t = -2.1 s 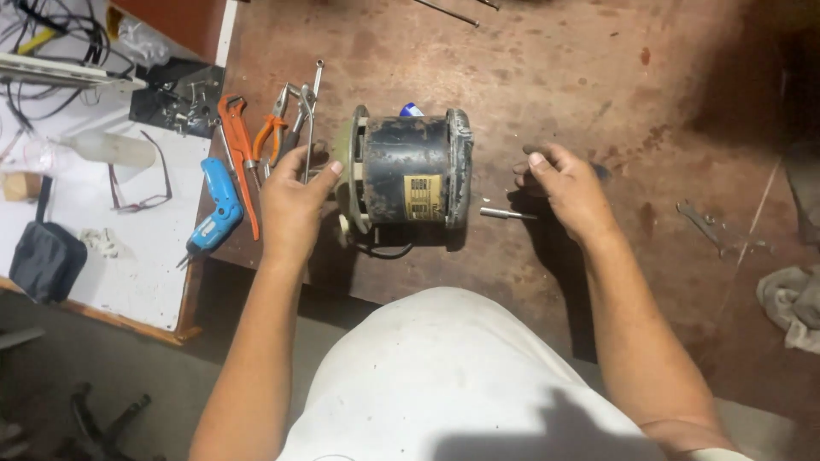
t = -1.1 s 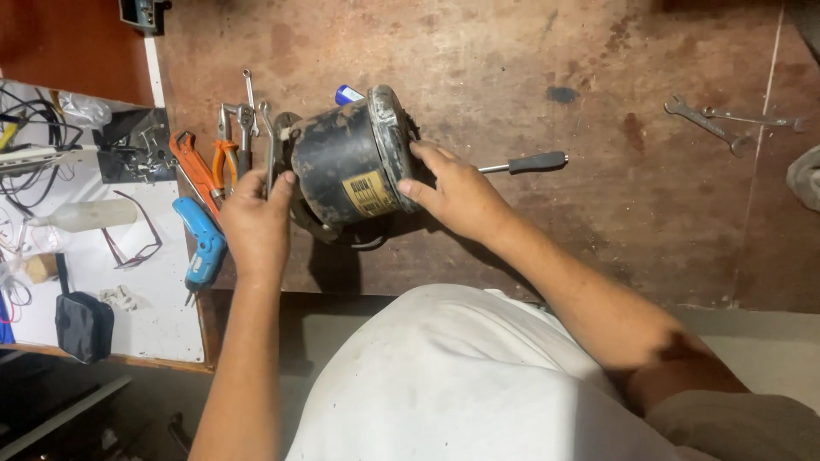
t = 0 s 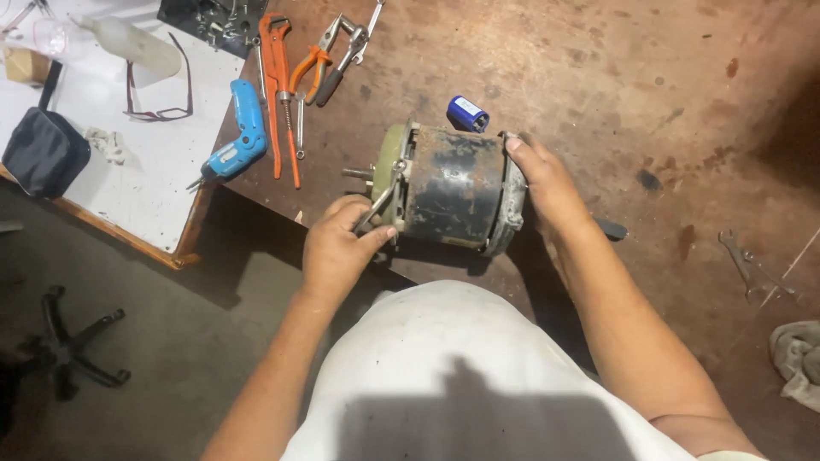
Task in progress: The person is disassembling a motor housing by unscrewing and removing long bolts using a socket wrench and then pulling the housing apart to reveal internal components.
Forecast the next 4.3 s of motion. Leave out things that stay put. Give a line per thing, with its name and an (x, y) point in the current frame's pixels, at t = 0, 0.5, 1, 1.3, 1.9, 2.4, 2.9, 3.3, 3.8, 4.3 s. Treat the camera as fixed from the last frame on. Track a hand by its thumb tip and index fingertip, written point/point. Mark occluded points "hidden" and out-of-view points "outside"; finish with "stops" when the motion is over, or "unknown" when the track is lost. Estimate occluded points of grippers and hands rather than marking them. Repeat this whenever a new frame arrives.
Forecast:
rusty electric motor with green end cap: (448, 187) (439, 231) (433, 243) (431, 250) (432, 256) (429, 250) stops
long offset ring wrench: (377, 207) (354, 248) (356, 158) (330, 198) (376, 163) (358, 156) (322, 177) (351, 149) (341, 145) (298, 200)
left hand: (393, 231)/(376, 220) (353, 244)/(366, 250) (348, 170)/(356, 179) (307, 194)/(311, 198) (346, 210)/(348, 205) (361, 198)/(370, 194) (333, 176)/(331, 185) (335, 110)/(370, 111) (329, 116)/(354, 134) (263, 192)/(319, 225)
right hand: (510, 138)/(516, 133) (476, 207)/(521, 175) (489, 253)/(530, 215) (479, 265)/(525, 226) stops

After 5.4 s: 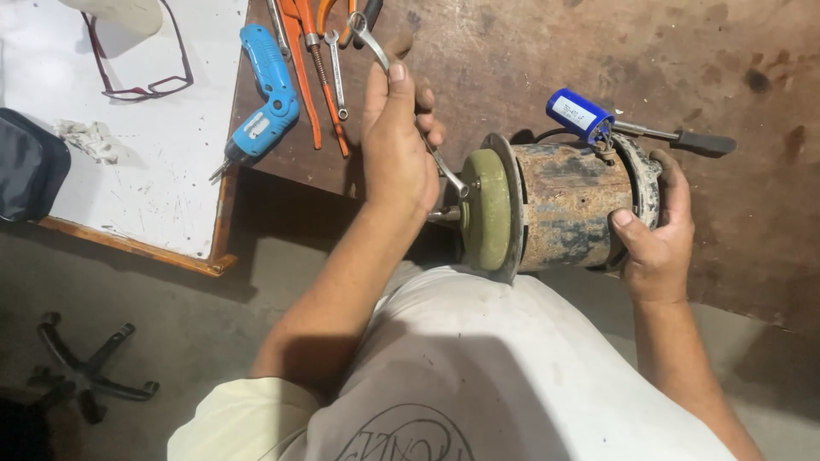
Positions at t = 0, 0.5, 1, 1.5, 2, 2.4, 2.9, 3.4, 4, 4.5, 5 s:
long offset ring wrench: (410, 109) (421, 201) (432, 240) (461, 261) (433, 83) (443, 71) stops
ratchet socket wrench with black grip: (372, 13) (372, 13) (372, 13) (372, 13) (372, 13) (372, 13) outside (400, 211) (438, 235) (451, 233) (438, 242)
left hand: (401, 68)/(412, 42) (421, 183)/(436, 173) (418, 221)/(422, 203) (447, 241)/(449, 213) (434, 80)/(429, 68) (430, 56)/(430, 46) outside (433, 175)/(433, 131) (444, 167)/(436, 170) (459, 179)/(450, 173) (458, 161)/(445, 176)
right hand: (620, 213)/(656, 152) (616, 210)/(652, 150) (633, 207)/(637, 144) (628, 204)/(631, 140) (627, 200)/(641, 134) (634, 194)/(645, 140) (635, 196)/(656, 155) (633, 196)/(649, 156) (636, 191)/(648, 147) stops

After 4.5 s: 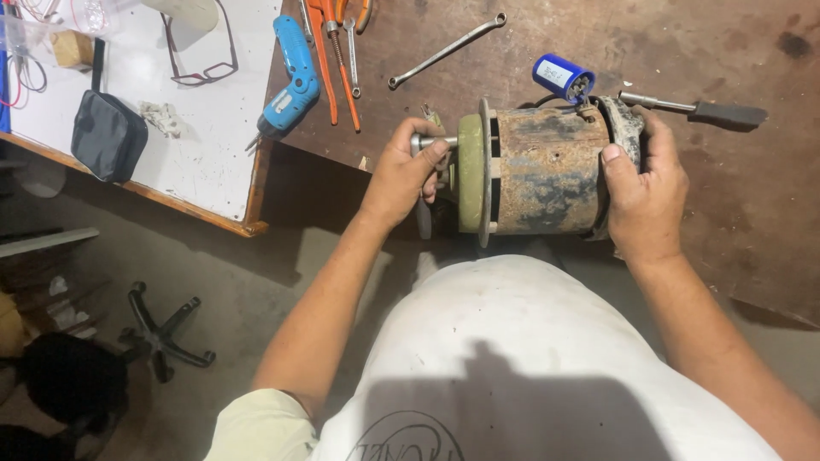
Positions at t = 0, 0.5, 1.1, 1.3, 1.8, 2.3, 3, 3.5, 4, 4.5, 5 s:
rusty electric motor with green end cap: (547, 172) (550, 169) (543, 168) (541, 170) (529, 175) (535, 173) (532, 167) stops
black-handled nut driver: (692, 110) (692, 110) (692, 110) (692, 110) (692, 110) (692, 110) (685, 117) (702, 158) (689, 144) (686, 129) (675, 120)
ratchet socket wrench with black grip: (422, 184) (411, 192) (408, 184) (409, 182) (421, 193) (431, 156) (430, 179) (430, 142) (437, 153) (435, 167) (417, 167)
left hand: (445, 145)/(439, 140) (447, 128)/(434, 143) (438, 133)/(428, 151) (445, 131)/(432, 152) (426, 143)/(420, 154) (429, 161)/(414, 148) (434, 144)/(420, 155) (428, 152)/(425, 144) (426, 154)/(417, 145) (427, 121)/(418, 142) (426, 105)/(424, 129)
right hand: (616, 153)/(634, 111) (615, 151)/(634, 111) (602, 151)/(630, 117) (643, 148)/(636, 131) (620, 138)/(622, 134) (622, 132)/(620, 132) (680, 142)/(698, 115) (716, 161)/(699, 163) (706, 146)/(691, 153) (700, 141)/(686, 124) (680, 143)/(687, 111)

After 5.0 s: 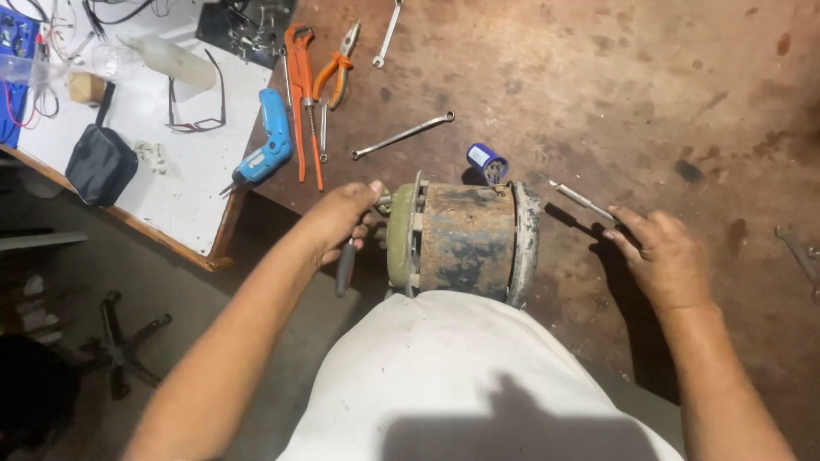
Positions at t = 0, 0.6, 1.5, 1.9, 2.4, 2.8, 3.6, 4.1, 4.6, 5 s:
long offset ring wrench: (404, 134) (403, 135) (584, 272) (556, 249) (567, 305) (599, 287) (671, 248) (597, 210) (593, 204) (593, 204)
black-handled nut driver: (607, 216) (616, 211) (632, 201) stops
ratchet socket wrench with black grip: (351, 243) (374, 257) (356, 259) (356, 257) (358, 258) (350, 255) (362, 259) stops
left hand: (380, 183)/(378, 202) (396, 207)/(395, 212) (379, 211)/(378, 218) (378, 207)/(377, 216) (380, 206)/(379, 217) (383, 200)/(380, 217) (389, 199)/(383, 217) (381, 199)/(375, 216) stops
right hand: (609, 238)/(615, 211) (427, 141)/(425, 122) (569, 267)/(582, 236) (548, 245)/(542, 235) (545, 248)/(548, 270) (540, 258)/(549, 214) (749, 245)/(720, 235) (592, 212)/(591, 200) outside outside

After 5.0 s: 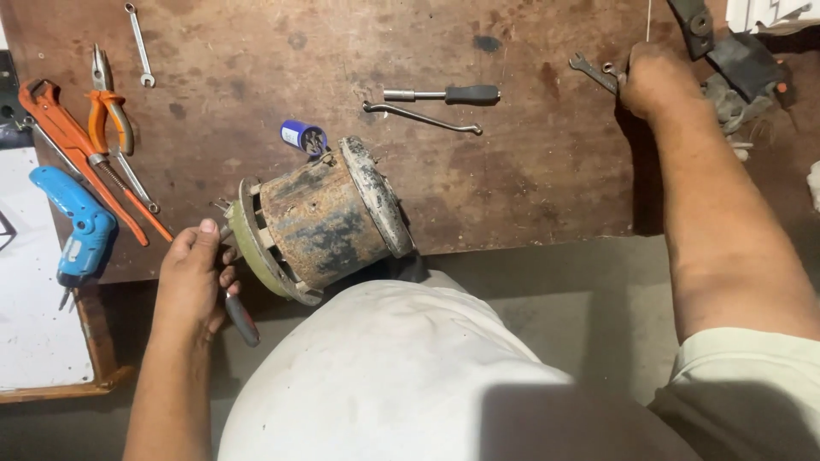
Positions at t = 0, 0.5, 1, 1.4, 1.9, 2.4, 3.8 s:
ratchet socket wrench with black grip: (227, 289) (229, 289) (231, 292) (212, 302) (209, 306) (209, 306) (227, 301)
small silver combination wrench: (623, 76) (409, 196) (403, 210) (395, 205) (390, 184) (327, 115) (409, 193)
right hand: (619, 80)/(619, 76) (402, 167)/(393, 149) (391, 194)/(399, 192) (397, 204)/(387, 173) (410, 198)/(408, 183) (353, 91)/(319, 89) (385, 163)/(382, 147)

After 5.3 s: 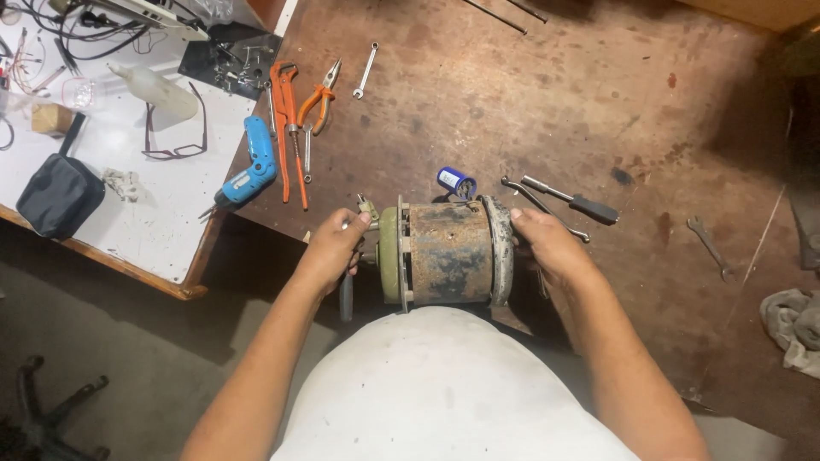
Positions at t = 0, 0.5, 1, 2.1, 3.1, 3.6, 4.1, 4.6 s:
ratchet socket wrench with black grip: (347, 271) (349, 270) (345, 269) (328, 248) (347, 152) stops
long thin motor bolt: hidden hidden hidden hidden (381, 219) (384, 222) (386, 228) (263, 193)
left hand: (368, 215)/(367, 227) (367, 212)/(368, 225) (368, 209)/(367, 225) (340, 188)/(344, 200) (384, 227)/(385, 214) (384, 225)/(383, 220) (368, 219)/(372, 237) (243, 220)/(253, 231)
right hand: (507, 206)/(502, 211) (511, 216)/(510, 209) (514, 215)/(514, 208) (521, 216)/(522, 204) (519, 155)/(514, 167) (511, 160)/(512, 170) (514, 171)/(516, 178) (552, 157)/(551, 160)

